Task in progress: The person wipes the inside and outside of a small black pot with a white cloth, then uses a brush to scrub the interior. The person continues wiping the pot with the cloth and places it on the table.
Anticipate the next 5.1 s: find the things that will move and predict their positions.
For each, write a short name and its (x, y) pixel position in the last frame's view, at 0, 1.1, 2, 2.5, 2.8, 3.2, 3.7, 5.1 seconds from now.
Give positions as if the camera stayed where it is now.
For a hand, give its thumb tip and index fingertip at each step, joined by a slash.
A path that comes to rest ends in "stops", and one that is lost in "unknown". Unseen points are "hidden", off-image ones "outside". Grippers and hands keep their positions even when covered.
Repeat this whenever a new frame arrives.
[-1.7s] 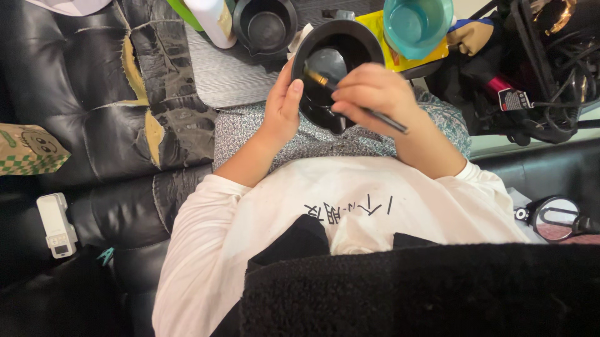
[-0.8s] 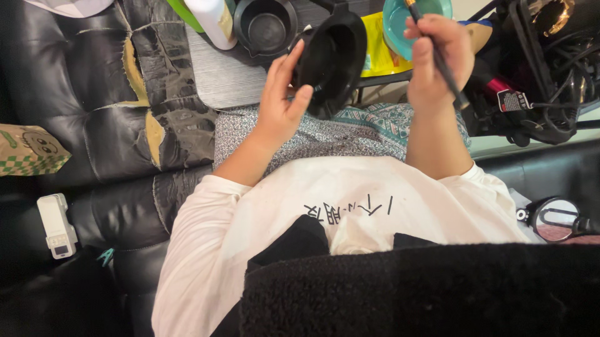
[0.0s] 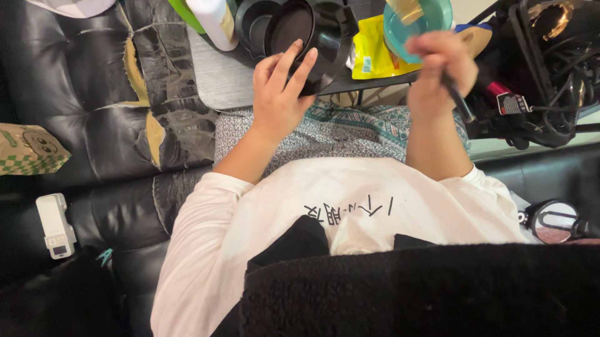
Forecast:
small black pot with handle and spout: (309, 42) (332, 40) (331, 70) (330, 69) (324, 67) (329, 72) (327, 73) (325, 67)
black-handled brush with gold ferrule: (435, 61) (394, 34) (377, 63) (388, 61) (399, 57) (395, 58) (405, 57) (350, 72)
left hand: (310, 88)/(316, 51) (282, 56)/(294, 48) (299, 66)/(310, 62) (293, 64)/(307, 59) (286, 63)/(298, 53) (293, 64)/(306, 60) (289, 67)/(303, 65) (276, 62)/(311, 51)
right hand: (427, 50)/(417, 44) (378, 46)/(388, 17) (370, 56)/(379, 66) (385, 48)/(391, 63) (390, 39)/(396, 57) (389, 44)/(395, 59) (399, 35)/(408, 54) (340, 69)/(355, 80)

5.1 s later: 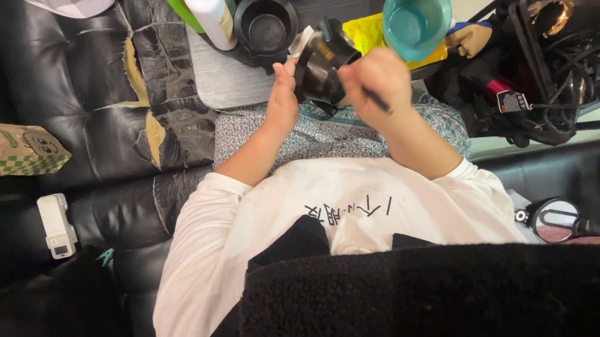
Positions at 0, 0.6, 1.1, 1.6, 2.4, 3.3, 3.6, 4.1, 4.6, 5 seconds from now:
small black pot with handle and spout: (324, 69) (323, 66) (324, 62) (316, 45) (299, 38) (303, 41) (300, 39) (295, 41) (304, 46) (315, 54)
black-handled brush with gold ferrule: (349, 75) (345, 79) (341, 72) (329, 101) (378, 77) (387, 82) (377, 84) (393, 72) (402, 69) (403, 61)
left hand: (275, 65)/(311, 53) (267, 58)/(304, 49) (265, 54)/(306, 45) (253, 40)/(278, 36) (257, 41)/(268, 35) (261, 46)/(269, 31) (256, 43)/(264, 33) (251, 43)/(262, 33) (258, 47)/(269, 36) (266, 54)/(273, 39)
right hand: (339, 72)/(354, 83) (330, 75)/(345, 83) (331, 73)/(344, 82) (320, 98)/(334, 100) (363, 67)/(379, 79) (367, 67)/(387, 83) (356, 73)/(374, 84) (381, 61)/(389, 77) (394, 49)/(402, 68) (401, 49)/(403, 62)

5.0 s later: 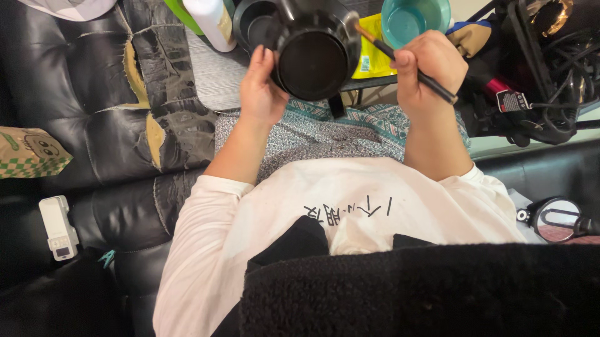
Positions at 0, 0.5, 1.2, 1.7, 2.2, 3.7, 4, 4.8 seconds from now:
small black pot with handle and spout: (314, 54) (319, 66) (324, 71) (333, 75) (327, 68) (323, 66) stops
black-handled brush with gold ferrule: (401, 61) (407, 63) (394, 59) (379, 67) (389, 72) (362, 93) (369, 94) (360, 98)
left hand: (266, 54)/(273, 40) (273, 58)/(283, 47) (285, 65)/(297, 55) (298, 68)/(310, 63) (290, 62)/(301, 54) (284, 58)/(294, 50) stops
right hand: (400, 49)/(401, 62) (409, 47)/(409, 58) (389, 47)/(394, 61) (377, 54)/(383, 63) (389, 60)/(392, 69) (347, 93)/(357, 97) (355, 88)/(365, 96) (341, 96)/(357, 97)

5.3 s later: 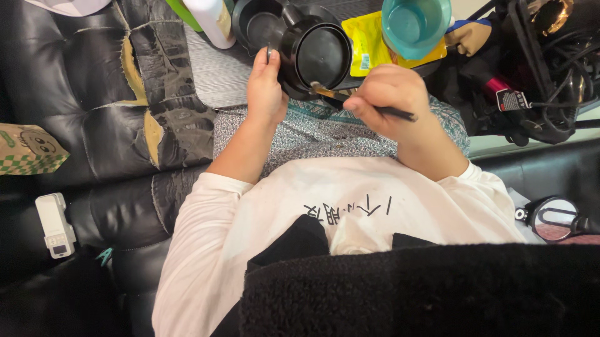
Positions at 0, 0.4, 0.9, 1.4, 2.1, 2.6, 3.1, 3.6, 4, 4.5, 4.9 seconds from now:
small black pot with handle and spout: (315, 56) (313, 55) (318, 59) (320, 63) (318, 60) (319, 62) (321, 64) (311, 55) (311, 55) (280, 43) (254, 41)
black-handled brush with gold ferrule: hidden (388, 89) hidden hidden hidden hidden hidden hidden hidden (408, 36) (330, 31)
left hand: (274, 52)/(283, 47) (272, 52)/(282, 45) (276, 53)/(286, 46) (279, 54)/(289, 47) (278, 54)/(288, 47) (279, 54)/(289, 47) (281, 55)/(291, 49) (282, 57)/(288, 48) (283, 59)/(290, 49) (246, 45)/(246, 33) (225, 51)/(226, 37)
right hand: (345, 102)/(366, 106) (370, 78)/(397, 90) (375, 68)/(389, 76) (348, 85)/(359, 84) (359, 73)/(376, 80) (358, 71)/(380, 81) (372, 70)/(384, 79) (367, 82)/(375, 91) (381, 65)/(384, 74) (403, 28)/(401, 26) (336, 56)/(328, 39)

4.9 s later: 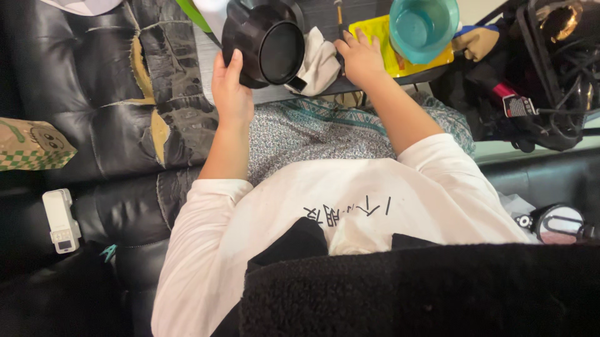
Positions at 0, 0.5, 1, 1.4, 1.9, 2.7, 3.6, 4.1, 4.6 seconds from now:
small black pot with handle and spout: (264, 45) (276, 53) (316, 57) (303, 59) (297, 52) (330, 77) (341, 94) (335, 86) (327, 77)
black-handled brush with gold ferrule: (341, 37) (341, 18) stops
white cloth: (319, 64) (319, 64) hidden hidden hidden (367, 24) (342, 32) (358, 41) (363, 49)
left hand: (235, 55)/(237, 41) (269, 70)/(255, 56) (310, 96)/(290, 55) (314, 96)/(265, 43) (311, 93)/(262, 44) (332, 113)/(301, 70) (339, 131)/(318, 82) (336, 124)/(310, 83) (331, 113)/(299, 78)
right hand: (344, 61)/(337, 44) (342, 50)/(334, 37) (350, 31)/(328, 17) (351, 31)/(323, 27) (321, 94)/(314, 82) (362, 52)/(375, 44) (344, 52)/(352, 39) (351, 52)/(363, 42) (355, 56)/(368, 46)

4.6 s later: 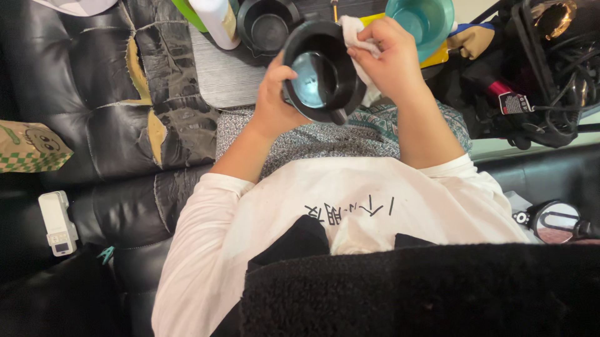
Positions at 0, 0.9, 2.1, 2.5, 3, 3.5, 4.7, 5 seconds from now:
small black pot with handle and spout: (323, 73) (339, 62) (339, 83) (323, 71) (330, 77) (327, 74) (338, 96) (331, 86)
white cloth: (359, 45) (380, 37) (354, 42) (364, 46) (356, 38) (356, 36) (349, 47) (358, 44)
left hand: (327, 110)/(295, 74) (299, 109)/(280, 29) (311, 81)/(319, 81) (298, 78)/(304, 71) (305, 81)/(312, 77) (304, 82)/(304, 91) (310, 70)/(320, 64) (300, 65)/(312, 55)
right hand: (352, 52)/(365, 41) (367, 41)/(378, 25) (344, 53)/(354, 39) (351, 49)/(359, 37) (346, 48)/(355, 36) (346, 44)/(357, 33) (343, 63)/(349, 47) (348, 56)/(357, 41)

